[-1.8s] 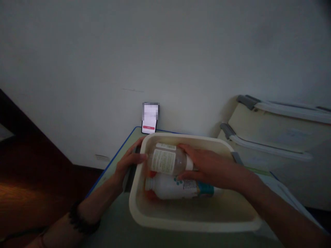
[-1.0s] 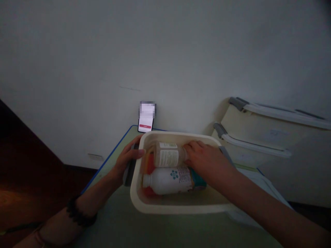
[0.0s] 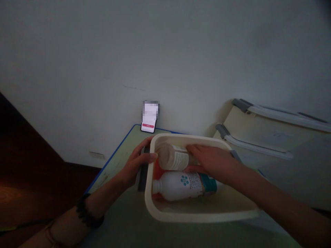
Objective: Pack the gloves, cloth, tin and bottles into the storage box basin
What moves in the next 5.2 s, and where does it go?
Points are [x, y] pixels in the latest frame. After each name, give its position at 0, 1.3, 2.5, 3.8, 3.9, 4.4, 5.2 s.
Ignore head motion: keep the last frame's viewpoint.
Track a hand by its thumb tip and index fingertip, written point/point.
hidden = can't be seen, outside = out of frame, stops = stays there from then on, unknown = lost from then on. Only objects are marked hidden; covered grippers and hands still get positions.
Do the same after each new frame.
left hand: [156, 156]/[161, 140] [156, 152]/[160, 143] [172, 167]/[182, 154] [181, 169]/[184, 153] [186, 167]/[185, 152] [188, 169]/[190, 149] [173, 165]/[184, 156]
right hand: [186, 167]/[186, 152] [181, 166]/[167, 155] [196, 164]/[198, 163] [201, 157]/[198, 148] [200, 157]/[198, 148] [203, 156]/[194, 144] [200, 161]/[197, 156]

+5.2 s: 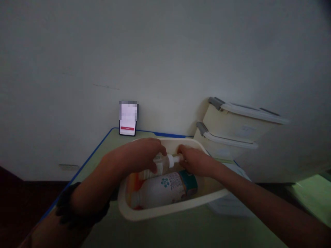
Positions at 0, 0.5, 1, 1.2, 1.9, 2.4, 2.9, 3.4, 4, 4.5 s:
cream plastic storage box: [170, 181] [170, 181] [170, 181] [170, 181] [170, 181] [173, 181] [185, 187] [248, 177] [234, 176] [247, 176]
clear pump bottle: [158, 166] [156, 165] [157, 167] [157, 167] [157, 167] [216, 163] stops
left hand: [153, 169]/[164, 158] [151, 169]/[164, 155] [154, 169]/[163, 158] [156, 167]/[162, 160] [145, 167]/[154, 159] [144, 150]/[148, 138] [152, 147]/[144, 151] [201, 143]/[190, 147] [192, 136]/[186, 146] [189, 149]/[182, 154]
right hand: [182, 160]/[179, 156] [181, 156]/[183, 164] [185, 165]/[182, 166] [181, 162]/[177, 164] [181, 159]/[179, 159] [192, 143]/[191, 142] [215, 147]/[198, 150] [254, 158]/[239, 154] [247, 153]/[240, 159] [204, 153]/[201, 157]

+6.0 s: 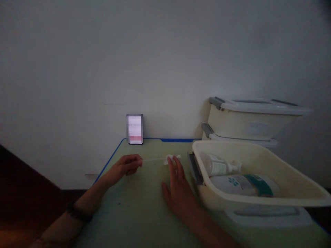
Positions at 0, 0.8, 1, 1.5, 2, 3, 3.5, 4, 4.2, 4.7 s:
white spray trigger head with tube: [172, 160] [170, 180] [171, 180] [165, 180] [171, 177] [168, 179] [166, 183] [170, 178] stops
left hand: [143, 162]/[139, 168] [144, 155]/[147, 149] [135, 151]/[145, 146] [149, 156]/[149, 152] [154, 165]/[154, 165] [160, 176]/[163, 178] [162, 176]/[162, 170] [154, 164]/[157, 167] [154, 173]/[158, 168] [165, 203]/[162, 164]
right hand: [166, 183]/[169, 159] [165, 173]/[166, 167] [158, 186]/[172, 161] [160, 182]/[158, 174] [174, 170]/[169, 175] [173, 167]/[168, 169] [166, 173]/[164, 172] [171, 171]/[171, 168] [175, 168]/[170, 172] [178, 163]/[171, 174]

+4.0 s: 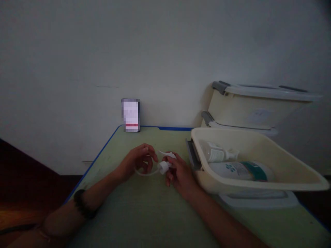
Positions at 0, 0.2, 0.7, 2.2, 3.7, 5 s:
left hand: [150, 149]/[153, 153] [149, 158]/[154, 154] [160, 186]/[158, 149] [158, 159]/[149, 148] [155, 150]/[153, 149] [151, 155]/[155, 153]
right hand: [168, 157]/[167, 154] [171, 155]/[167, 158] [175, 149]/[168, 161] [178, 153]/[164, 161] [172, 158]/[161, 160] [163, 163]/[167, 148]

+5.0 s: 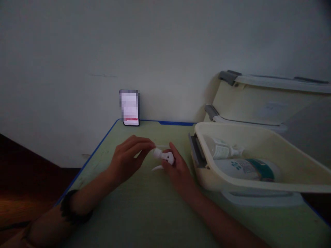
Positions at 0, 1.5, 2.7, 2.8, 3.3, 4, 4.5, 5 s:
white spray trigger head with tube: [164, 157] [161, 151] [163, 151] [164, 152] [162, 157] [161, 160] [159, 161] [158, 162]
left hand: [151, 150]/[155, 148] [159, 157]/[152, 162] [157, 156]/[157, 164] [156, 157]/[157, 163] [152, 148]/[151, 147] [157, 157]/[155, 159] [154, 155]/[151, 160] [156, 154]/[153, 151]
right hand: [164, 159]/[168, 143] [165, 159]/[163, 144] [166, 158]/[166, 152] [166, 157]/[166, 153] [170, 151]/[172, 144] [166, 153]/[167, 148] [166, 157]/[161, 151] [162, 160]/[159, 151]

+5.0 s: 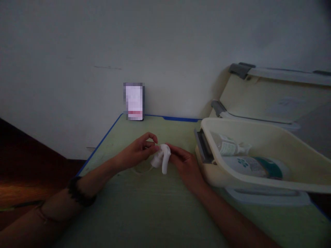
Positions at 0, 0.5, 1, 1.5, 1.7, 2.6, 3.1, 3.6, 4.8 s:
white spray trigger head with tube: [162, 156] [161, 155] [166, 160] [176, 148] [172, 150] [169, 152] [163, 156] [158, 159] [157, 156]
left hand: [161, 148]/[158, 145] [160, 147]/[155, 144] [162, 144]/[156, 150] [141, 127]/[146, 126] [142, 126]/[141, 119] [157, 143]/[151, 147] [155, 149]/[151, 151] [153, 153]/[158, 153] [159, 145]/[157, 151]
right hand: [166, 154]/[163, 145] [162, 165]/[162, 142] [168, 154]/[167, 153] [179, 146]/[180, 146] [175, 147]/[176, 146] [169, 151]/[171, 140] [162, 158]/[165, 143] [160, 161]/[159, 146] [163, 151]/[160, 160]

